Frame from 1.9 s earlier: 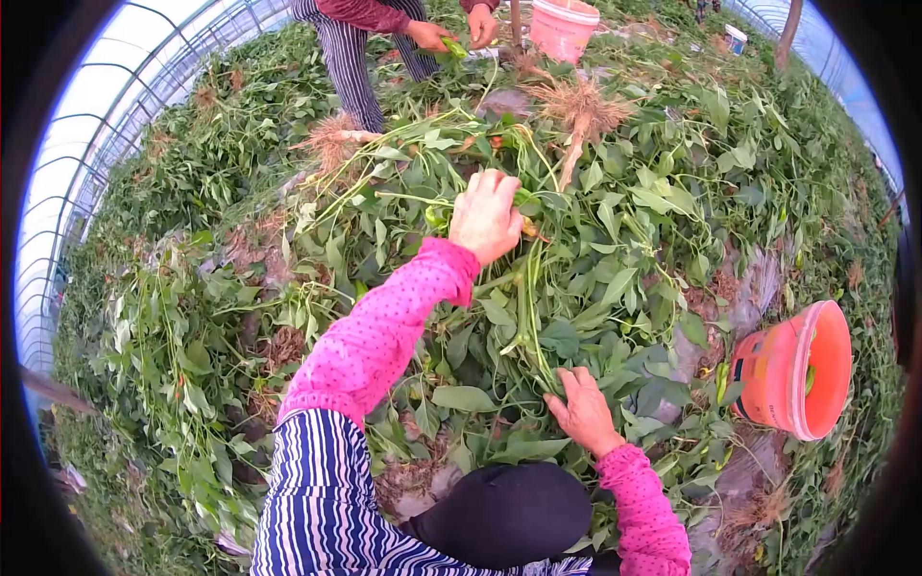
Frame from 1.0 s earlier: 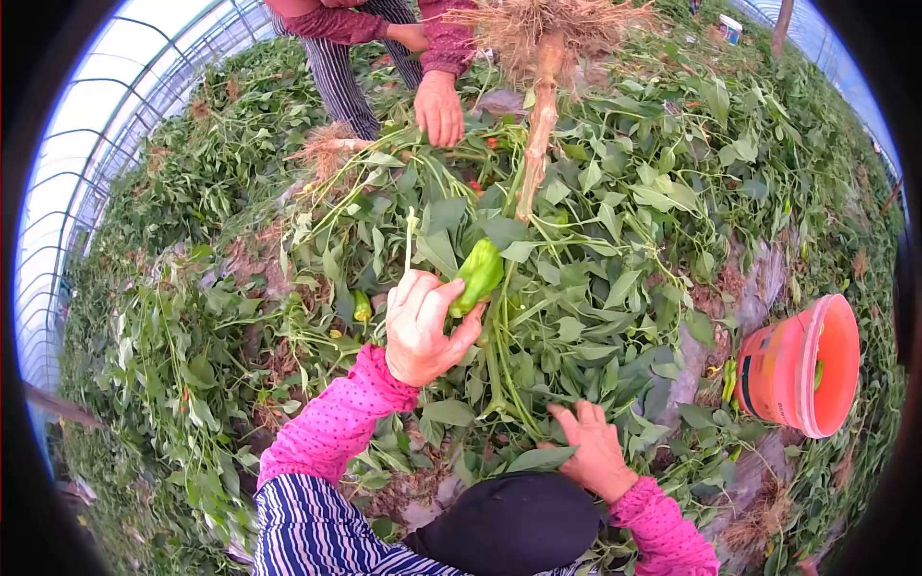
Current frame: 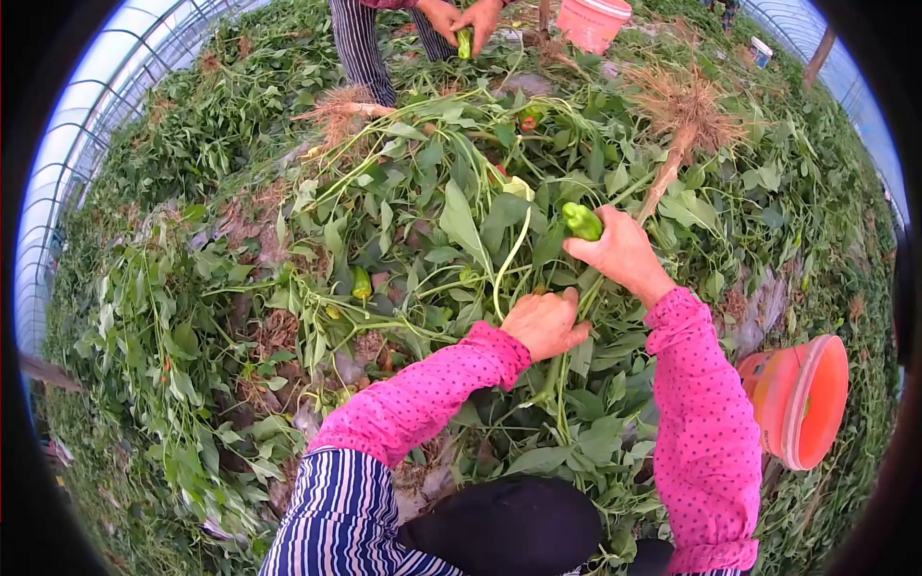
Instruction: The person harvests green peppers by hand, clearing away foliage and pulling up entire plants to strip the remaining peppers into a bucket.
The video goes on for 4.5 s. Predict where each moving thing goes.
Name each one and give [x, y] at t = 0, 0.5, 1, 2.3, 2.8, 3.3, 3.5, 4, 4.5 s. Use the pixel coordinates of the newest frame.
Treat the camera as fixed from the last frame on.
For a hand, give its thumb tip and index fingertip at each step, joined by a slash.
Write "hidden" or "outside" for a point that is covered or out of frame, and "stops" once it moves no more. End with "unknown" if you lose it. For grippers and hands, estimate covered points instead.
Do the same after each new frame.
uprooted pepper plant with thick stalk: [605, 274] [606, 296] [603, 333] [440, 322] [324, 397] [332, 464] [329, 449] [321, 431] [365, 445]
plump green pepper: [583, 222] [565, 253] [568, 282] hidden hidden hidden hidden hidden hidden
left hand: [586, 326]/[560, 308] [586, 347]/[567, 334] [571, 377]/[552, 366] [457, 363]/[446, 337] [339, 403]/[337, 399] [346, 432]/[364, 429] [340, 419]/[356, 414] [331, 406]/[344, 398] [398, 470]/[396, 472]
right hand: [572, 246]/[594, 229] [565, 283]/[584, 252] [556, 305]/[576, 292] [730, 376]/[743, 363] [614, 225]/[632, 200] [530, 426]/[548, 409] [537, 489]/[554, 461] [530, 353]/[529, 336] [508, 331]/[519, 319]

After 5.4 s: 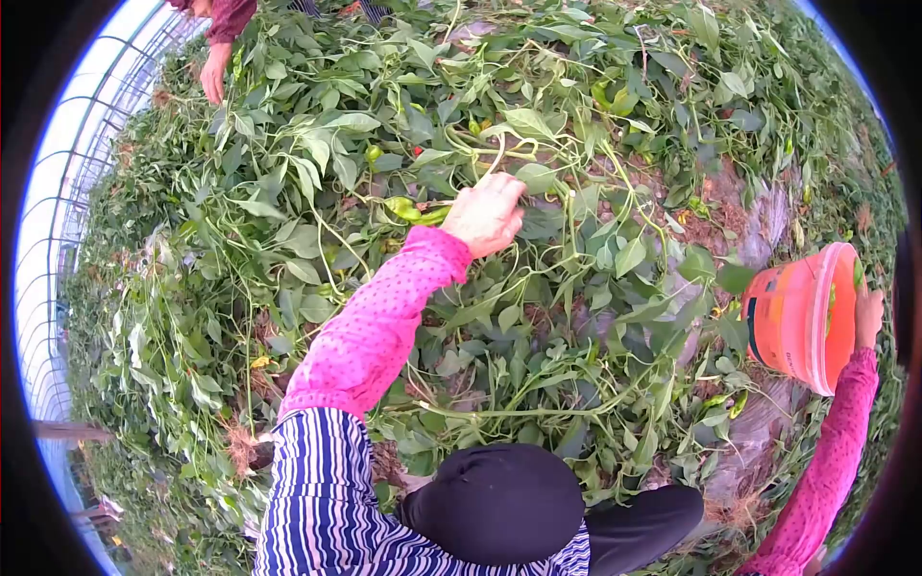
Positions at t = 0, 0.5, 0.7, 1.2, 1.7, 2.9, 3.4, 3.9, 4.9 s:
slender green pepper: hidden hidden [502, 224] [499, 234] [475, 247] [331, 282] hidden hidden hidden
uprooted plant with a red pepper: [504, 161] [477, 186] [476, 183] [472, 186] [462, 176] [467, 180] [433, 210] [442, 203] [416, 224]
broad green pepper: hidden hidden hidden hidden hidden hidden [352, 195] [355, 218] [410, 353]
wrinkled green pepper: hidden hidden hidden hidden hidden hidden hidden [299, 189] [306, 311]
left hand: [516, 215]/[518, 190] [469, 273]/[474, 262] [462, 274]/[467, 263] [457, 272]/[464, 249] [474, 237]/[487, 230] [294, 260]/[300, 279] [349, 230]/[353, 216] [331, 234]/[333, 203] [398, 347]/[398, 300]
right hand: [861, 277]/[867, 276] [487, 251]/[487, 243] [509, 241]/[517, 237] [508, 247]/[526, 241] [490, 268]/[490, 268] [495, 212]/[507, 214] [444, 295]/[462, 289] [484, 263]/[494, 262] [403, 346]/[399, 318]

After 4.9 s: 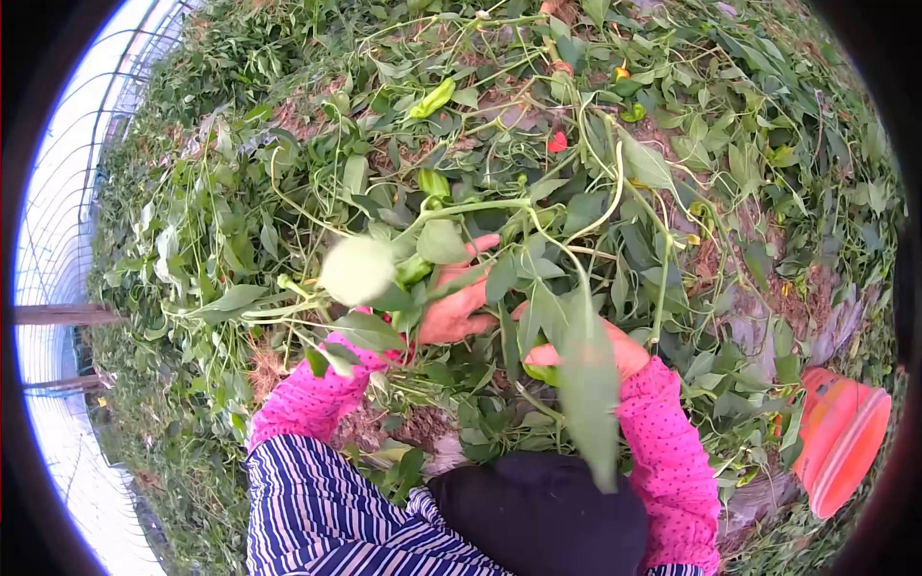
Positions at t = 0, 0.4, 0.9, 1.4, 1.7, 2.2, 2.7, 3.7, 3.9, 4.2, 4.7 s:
uprooted plant with a red pepper: [576, 202] [578, 214] [574, 207] [581, 200] [589, 205] [584, 206] [581, 215] [591, 219] [502, 229] [408, 311] [403, 353]
broad green pepper: [545, 370] [570, 407] [585, 416] [618, 363] [656, 373] [633, 388] [605, 432] [678, 479] [720, 500] hidden hidden
wrinkled green pepper: [412, 268] [454, 298] [405, 263] [533, 309] [573, 328] [547, 352] [602, 407] [700, 510] [742, 529] hidden hidden
left hand: [509, 337]/[525, 282] [473, 264]/[513, 310] [486, 290]/[487, 287] [532, 317]/[537, 295] [533, 380]/[552, 333] [496, 339]/[505, 354] [297, 231]/[311, 245] [618, 226]/[611, 213] [533, 262]/[532, 261] [391, 335]/[392, 326] [383, 398]/[411, 353]
right hand: [531, 353]/[525, 308] [530, 364]/[522, 334] [593, 383]/[583, 381] [514, 373]/[504, 348] [558, 369]/[558, 343] [537, 387]/[544, 366] [592, 465]/[601, 445] [692, 478]/[698, 464] [731, 497]/[736, 482] unknown

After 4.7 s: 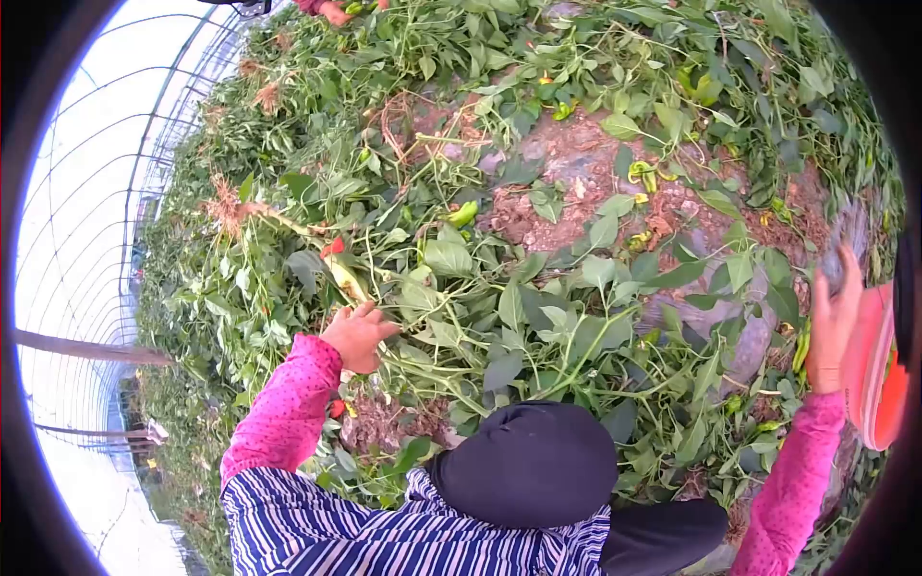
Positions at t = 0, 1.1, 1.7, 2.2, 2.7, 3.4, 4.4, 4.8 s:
uprooted plant with a red pepper: [389, 331] [434, 334] [448, 325] [443, 328] [441, 331] [439, 324] [467, 334] [467, 334]
light green pepper: hidden hidden [667, 386] [667, 386] [667, 386] [617, 345] [695, 412] [675, 409]
long ridged green pepper: hidden hidden [657, 369] [657, 369] [657, 369] [657, 369] [653, 401] [652, 399]
left hand: [371, 362]/[393, 327] [471, 295]/[478, 278] [571, 421]/[589, 407] [564, 412]/[576, 395] [592, 378]/[605, 367] [613, 378]/[635, 362] [637, 426]/[636, 397] [629, 428]/[645, 407]
right hand: [826, 272]/[842, 244] [654, 357]/[661, 338] [652, 448]/[659, 431] [659, 364]/[663, 365] [634, 454]/[634, 454] [672, 433]/[675, 425] [683, 412]/[684, 402] [659, 425]/[669, 408]

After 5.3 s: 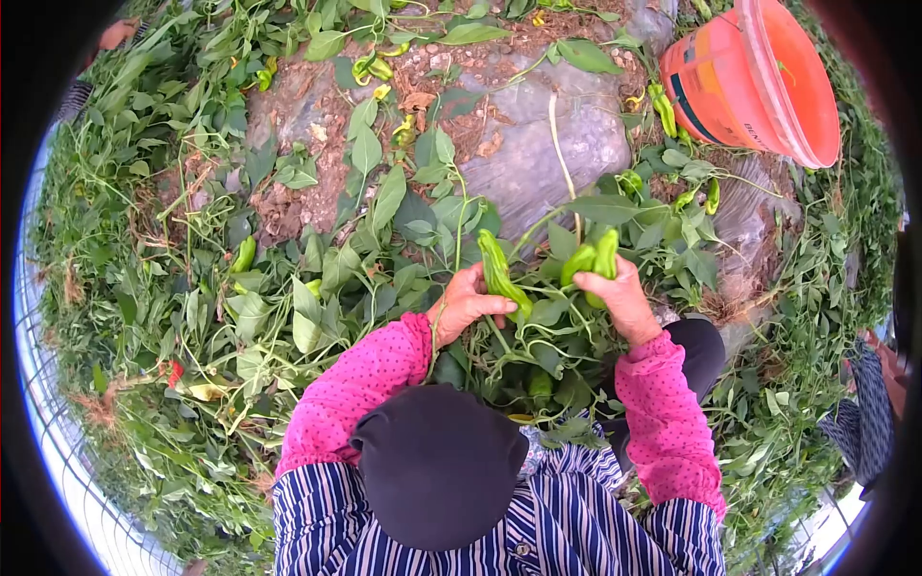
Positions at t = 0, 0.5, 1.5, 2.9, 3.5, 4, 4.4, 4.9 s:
uprooted plant with a red pepper: [295, 367] [312, 359] [280, 371] stops
light green pepper: [604, 262] [655, 262] [804, 69] hidden hidden hidden hidden hidden
long ridged green pepper: [501, 276] [490, 283] [460, 248] [507, 206] [502, 294] stops
short green pepper: [578, 264] [650, 296] hidden hidden hidden hidden hidden hidden
left hand: [511, 306]/[513, 277] [502, 315]/[497, 286] [480, 264]/[468, 247] [434, 288]/[411, 230] [356, 400]/[345, 349] [273, 351]/[272, 324] [324, 468]/[295, 394] [237, 565]/[236, 548]
right hand: [575, 277]/[575, 252] [673, 267]/[640, 248] [553, 208]/[549, 201] [483, 274]/[479, 261] [431, 220]/[441, 187] [546, 265]/[552, 236] [583, 320]/[583, 281] [692, 484]/[689, 474]

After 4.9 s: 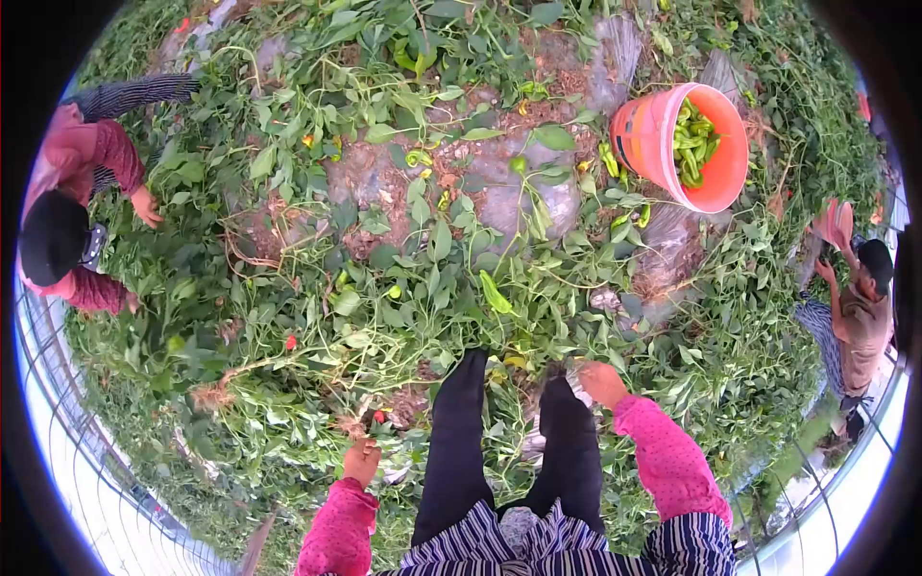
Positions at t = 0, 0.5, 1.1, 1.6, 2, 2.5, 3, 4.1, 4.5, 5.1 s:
orange plastic bucket: [680, 147] [680, 147] [680, 147] [684, 150] [705, 112] [711, 55] [709, 71] outside stops
left hand: [378, 451]/[375, 443] [368, 440]/[369, 432] [401, 245]/[405, 250] [345, 182]/[343, 197] [294, 138]/[294, 153] [365, 101]/[363, 116] [431, 69]/[429, 75] outside [478, 7]/outside [433, 11]/[440, 2]
right hand: [580, 377]/[582, 375] [634, 423]/[631, 422] [684, 180]/[661, 202] [676, 157]/[667, 156] [738, 141]/[727, 145] [756, 98]/[749, 101] [735, 109]/[730, 106] [612, 31]/[610, 31] outside [485, 7]/outside

